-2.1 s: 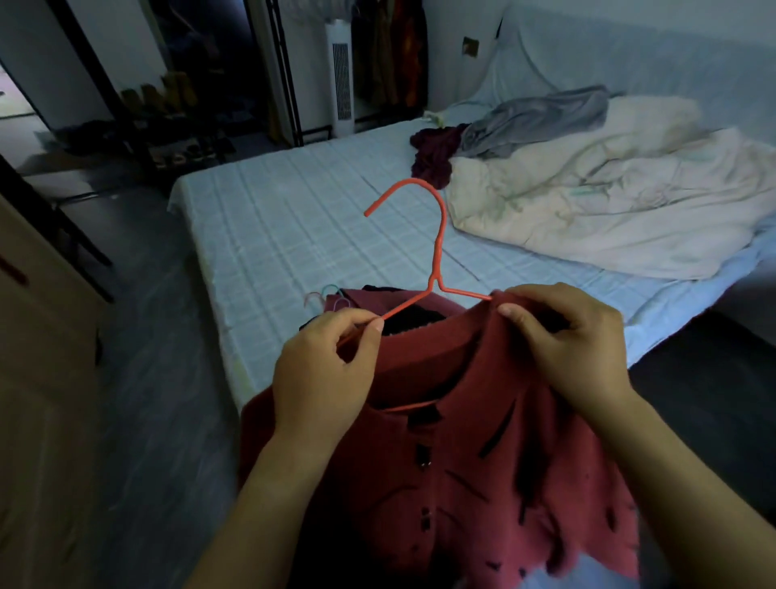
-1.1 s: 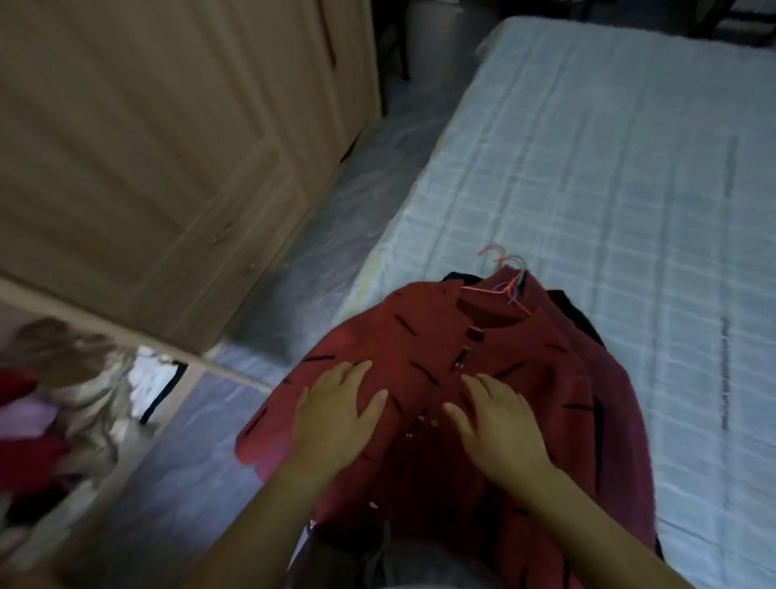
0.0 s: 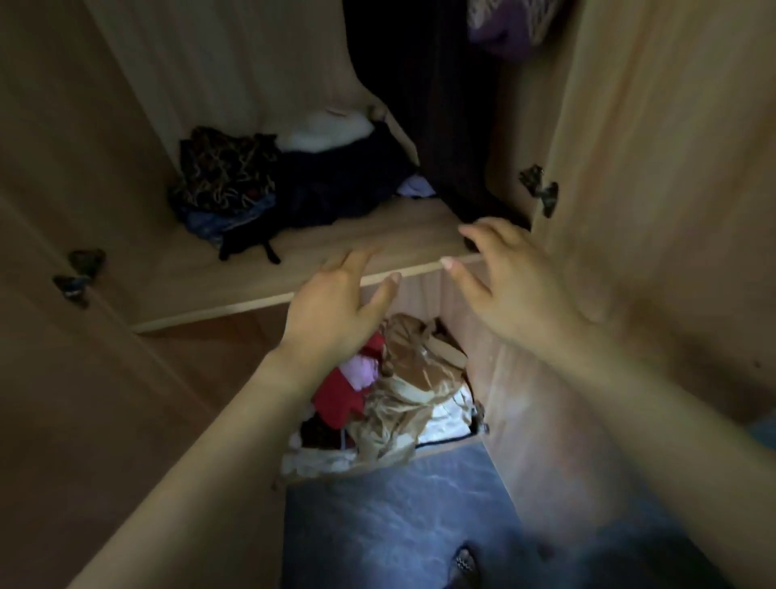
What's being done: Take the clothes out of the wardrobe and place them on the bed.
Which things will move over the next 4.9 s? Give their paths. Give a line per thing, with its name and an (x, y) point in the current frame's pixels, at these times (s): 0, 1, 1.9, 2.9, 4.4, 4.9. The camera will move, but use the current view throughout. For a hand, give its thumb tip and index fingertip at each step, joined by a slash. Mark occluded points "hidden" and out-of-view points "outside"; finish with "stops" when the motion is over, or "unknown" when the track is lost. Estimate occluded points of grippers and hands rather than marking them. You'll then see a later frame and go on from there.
dark brown trousers on a teal hanger: (430, 91) (430, 91) outside outside (397, 114) (500, 339)
left hand: (397, 275)/(378, 244) outside outside outside outside (561, 115)/(564, 127)
right hand: (448, 257)/(466, 230) outside outside outside (465, 8)/outside (696, 325)/(775, 302)

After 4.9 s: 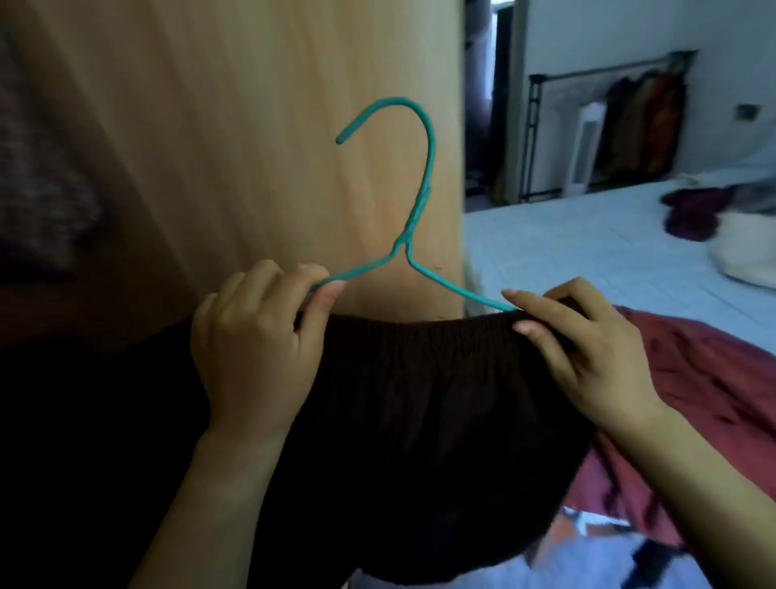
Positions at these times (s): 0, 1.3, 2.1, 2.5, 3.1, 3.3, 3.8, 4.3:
dark brown trousers on a teal hanger: (406, 449) outside (721, 316) (694, 364) hidden hidden hidden hidden
purple-trimmed tweed jacket on a pale pink hanger: (42, 182) (42, 182) (42, 182) (42, 182) (42, 182) (42, 182) (42, 182) outside
left hand: (334, 274)/(314, 281) (700, 255)/(689, 262) (689, 348)/(645, 363) (624, 465)/(574, 485) (112, 385)/outside outside outside unknown
right hand: (523, 315)/(508, 284) outside (697, 336)/(666, 337) (623, 440)/(582, 433) (150, 291)/(111, 254) outside outside unknown

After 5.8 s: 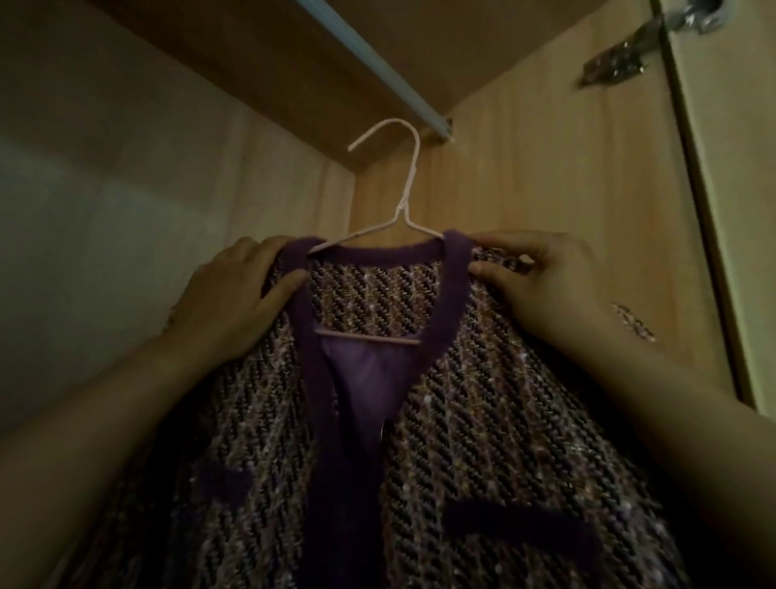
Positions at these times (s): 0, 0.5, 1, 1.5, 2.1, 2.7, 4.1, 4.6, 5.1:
purple-trimmed tweed jacket on a pale pink hanger: (388, 449) (459, 573) hidden hidden hidden hidden hidden hidden hidden
left hand: (304, 261)/(294, 234) (413, 252)/(391, 222) unknown
right hand: (462, 255)/(459, 231) (723, 322)/(699, 266) unknown

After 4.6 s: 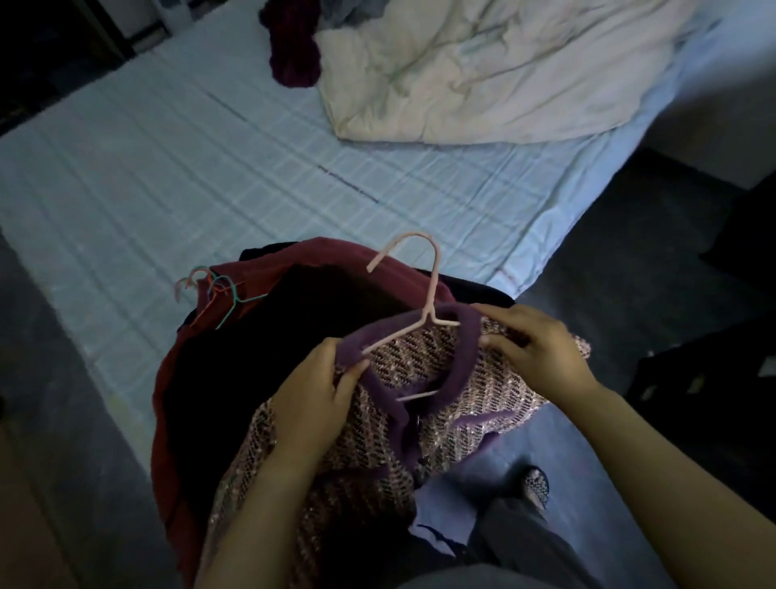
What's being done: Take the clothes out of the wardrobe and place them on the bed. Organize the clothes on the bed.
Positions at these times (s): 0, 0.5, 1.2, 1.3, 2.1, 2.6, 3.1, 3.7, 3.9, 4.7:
dark brown trousers on a teal hanger: (255, 364) (255, 364) (255, 364) (255, 364) (255, 364) (255, 364) (255, 364) (255, 364) (318, 396) (328, 396)
purple-trimmed tweed jacket on a pale pink hanger: (400, 431) (688, 248) outside outside outside (463, 189) stops
left hand: (364, 357)/(354, 353) (656, 176)/(633, 179) outside outside outside (529, 82)/(498, 98) (449, 240)/(412, 267) (260, 338)/(243, 364) (228, 350)/(217, 364) (208, 324)/(210, 331)
right hand: (479, 340)/(472, 307) (771, 161)/(770, 130) outside outside outside (537, 66)/(514, 78) (451, 211)/(426, 220) (291, 291)/(282, 282) (282, 291)/(275, 277) (285, 288)/(281, 284)

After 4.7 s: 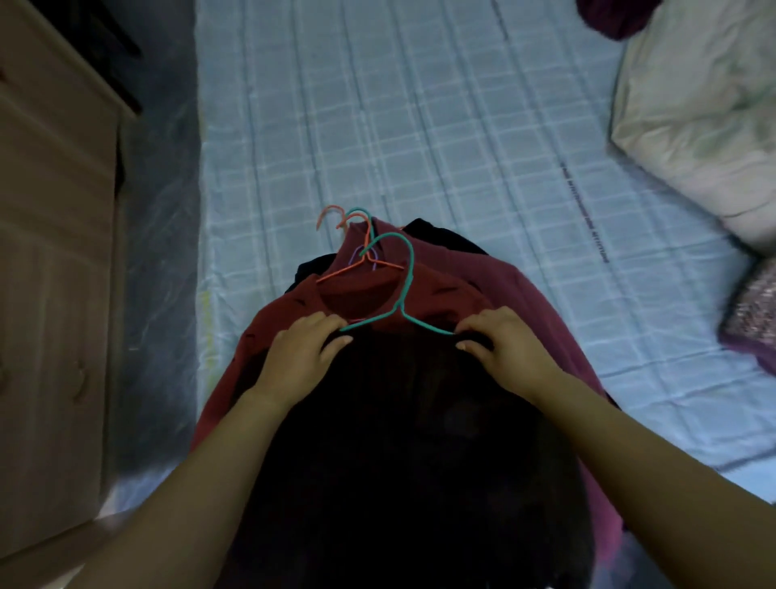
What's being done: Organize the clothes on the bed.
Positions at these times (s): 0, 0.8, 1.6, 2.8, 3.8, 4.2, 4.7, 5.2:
red jacket with black dashes on an orange hanger: (333, 301) (333, 301) (333, 301) (333, 301) (367, 432) outside outside hidden
dark brown trousers on a teal hanger: (406, 455) outside outside (648, 316) stops
left hand: (351, 336)/(344, 333) outside outside (497, 344)/(453, 332) (291, 351)/(290, 347) (316, 495)/(313, 489) outside unknown
right hand: (462, 347)/(458, 336) outside outside (544, 330)/(524, 301) (437, 322)/(427, 304) (545, 423)/(513, 389) outside unknown

